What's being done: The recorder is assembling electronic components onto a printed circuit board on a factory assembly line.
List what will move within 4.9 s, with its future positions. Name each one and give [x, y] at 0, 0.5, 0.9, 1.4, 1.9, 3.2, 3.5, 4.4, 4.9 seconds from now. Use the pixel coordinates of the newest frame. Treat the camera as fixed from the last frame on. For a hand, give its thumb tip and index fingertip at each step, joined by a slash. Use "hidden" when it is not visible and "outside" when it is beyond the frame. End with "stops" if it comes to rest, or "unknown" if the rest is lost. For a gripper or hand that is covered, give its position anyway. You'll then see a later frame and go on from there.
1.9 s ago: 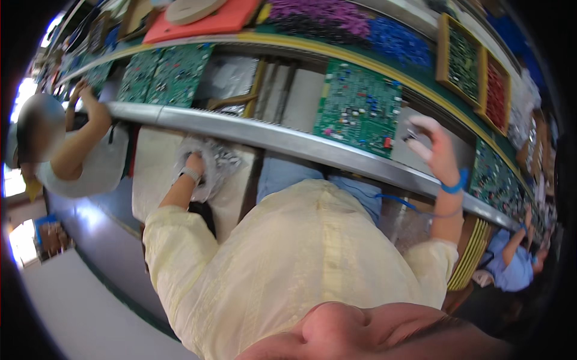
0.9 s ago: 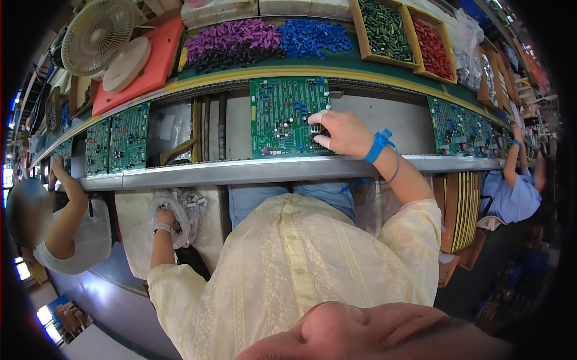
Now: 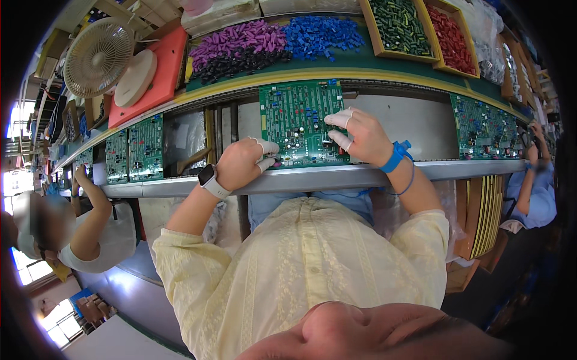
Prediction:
left hand: [270, 160]/[274, 150] [268, 162]/[272, 153] [268, 161]/[273, 152] [252, 109]/[254, 93] [268, 123]/[270, 107] [264, 125]/[266, 112] [264, 120]/[264, 108] [246, 105]/[247, 89] [244, 107]/[247, 93]

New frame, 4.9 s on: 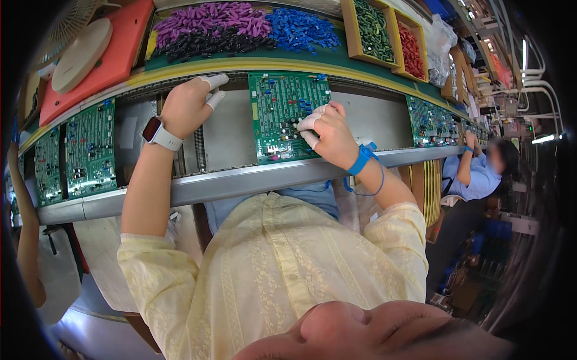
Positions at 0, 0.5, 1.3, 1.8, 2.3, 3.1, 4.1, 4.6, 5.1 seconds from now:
green circuit board: [290, 117] [290, 117] [304, 116] [378, 118] [398, 119] [405, 118] stops
green circuit board: [90, 149] [90, 149] [96, 148] [99, 143] [187, 121] [242, 119] stops
left hand: [217, 94]/[222, 78] [221, 94]/[226, 79] [79, 134]/[71, 124] [60, 162]/[63, 160] [131, 139]/[130, 133] [228, 25]/[216, 24] [285, 33]/[287, 30] [226, 79]/[225, 68] [229, 98]/[229, 90]
right hand: [305, 132]/[302, 131] [305, 134]/[302, 132] [250, 188]/[249, 158] [331, 148]/[343, 140] [361, 135]/[370, 140] [317, 60]/[317, 57] [254, 103]/[248, 101] [246, 105]/[240, 103] [246, 106]/[242, 103]

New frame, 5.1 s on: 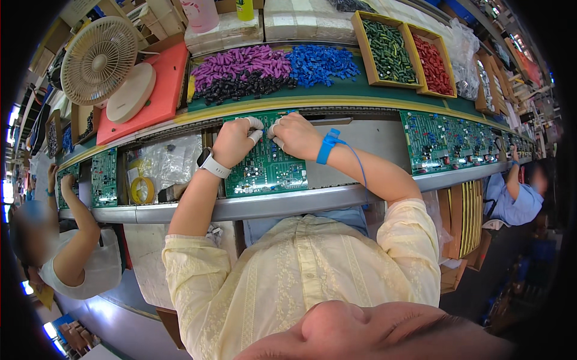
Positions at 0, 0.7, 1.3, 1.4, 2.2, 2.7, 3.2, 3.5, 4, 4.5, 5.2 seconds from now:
left hand: [260, 134]/[260, 127] [261, 137]/[261, 132] [265, 142]/[264, 139] [265, 142]/[264, 139] [247, 102]/[245, 96] [247, 71]/[243, 68] [248, 137]/[253, 128] [256, 156]/[256, 150] [262, 155]/[263, 150] [261, 158]/[257, 154] [213, 70]/[210, 66]
right hand: [276, 140]/[273, 138] [284, 137]/[278, 134] [328, 84]/[331, 81] [325, 85]/[328, 81] [281, 130]/[277, 125] [276, 134]/[271, 132] [275, 134]/[271, 133] [276, 135]/[270, 132] [435, 83]/[438, 81] [427, 76]/[427, 72] [428, 79]/[430, 79]

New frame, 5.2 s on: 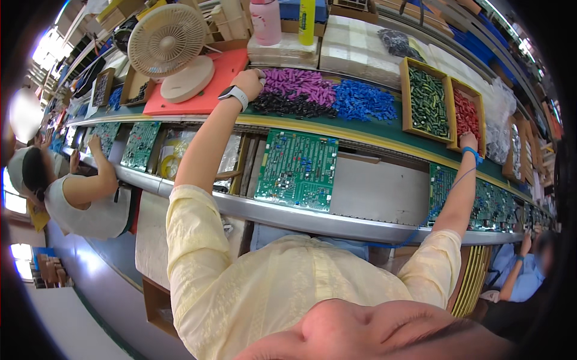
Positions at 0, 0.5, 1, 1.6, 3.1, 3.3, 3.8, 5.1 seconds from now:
small red capacitor: hidden [361, 177] [328, 197] stops
small purple capacitor: hidden hidden hidden [269, 177] [274, 197] stops
small green capacitor: hidden hidden hidden hidden [436, 104] [403, 106] [309, 156] hidden
left hand: [263, 82]/[261, 79] [264, 73]/[262, 71] [265, 80]/[268, 75] [265, 178]/[270, 172] [283, 179]/[289, 167] [304, 170]/[313, 158] [290, 168]/[294, 157] [257, 181]/[261, 170]
right hand: [460, 133]/[462, 133] [362, 178]/[358, 166] [332, 201]/[332, 195] [332, 201]/[333, 197] [434, 106]/[435, 100] [403, 112]/[401, 105] [313, 161]/[309, 154] [311, 172]/[305, 171]

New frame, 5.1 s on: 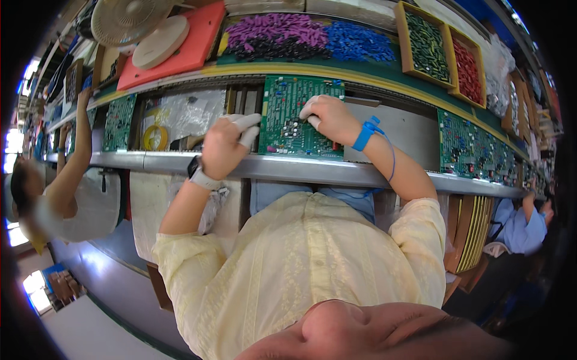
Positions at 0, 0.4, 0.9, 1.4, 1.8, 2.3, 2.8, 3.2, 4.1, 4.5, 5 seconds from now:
small metal heat-sink component: hidden hidden hidden hidden hidden hidden hidden hidden [407, 151] [371, 129] [360, 132]
left hand: [253, 132]/[256, 120] [172, 189]/[170, 186] [189, 196]/[190, 196] [189, 199]/[185, 190] [179, 201]/[177, 195] [268, 138]/[268, 128] [267, 144]/[269, 134] [268, 145]/[271, 137] [291, 147]/[292, 139] [303, 146]/[306, 139] [297, 146]/[300, 141]
right hand: [311, 118]/[304, 117] [312, 118]/[306, 117] [328, 126]/[324, 114] [441, 228]/[442, 222] [436, 249]/[434, 240] [427, 239]/[426, 231] [419, 245]/[422, 243] [420, 248]/[424, 247] [407, 165]/[408, 142] [371, 139]/[368, 117] [359, 138]/[349, 126]

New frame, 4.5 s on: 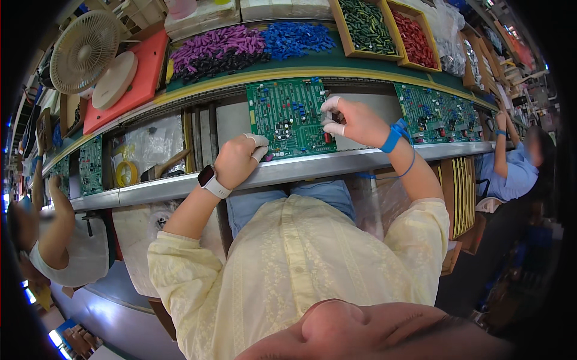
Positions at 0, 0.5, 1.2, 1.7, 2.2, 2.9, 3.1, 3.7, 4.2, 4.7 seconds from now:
green circuit board: [290, 118] [290, 118] [290, 118] [284, 111] [318, 110] [382, 111] [388, 110] [397, 107] stops
green circuit board: [91, 166] [91, 166] [91, 166] [91, 166] [99, 165] [117, 156] [131, 150] [224, 128] [250, 126] [250, 126]
left hand: [263, 151]/[265, 143] [257, 152]/[259, 146] [260, 153]/[261, 146] [165, 139]/[161, 119] [79, 173]/[80, 176] [92, 165]/[92, 165] [103, 162]/[101, 160] [190, 145]/[182, 131] [282, 63]/[281, 60] [275, 64]/[281, 64]
right hand: [328, 128]/[320, 107] [316, 130]/[304, 120] [317, 132]/[303, 127] [278, 156]/[261, 145] [286, 157]/[286, 145] [347, 133]/[346, 123] [353, 132]/[352, 123] [308, 65]/[308, 61] [293, 59]/[300, 56] [301, 62]/[305, 58]

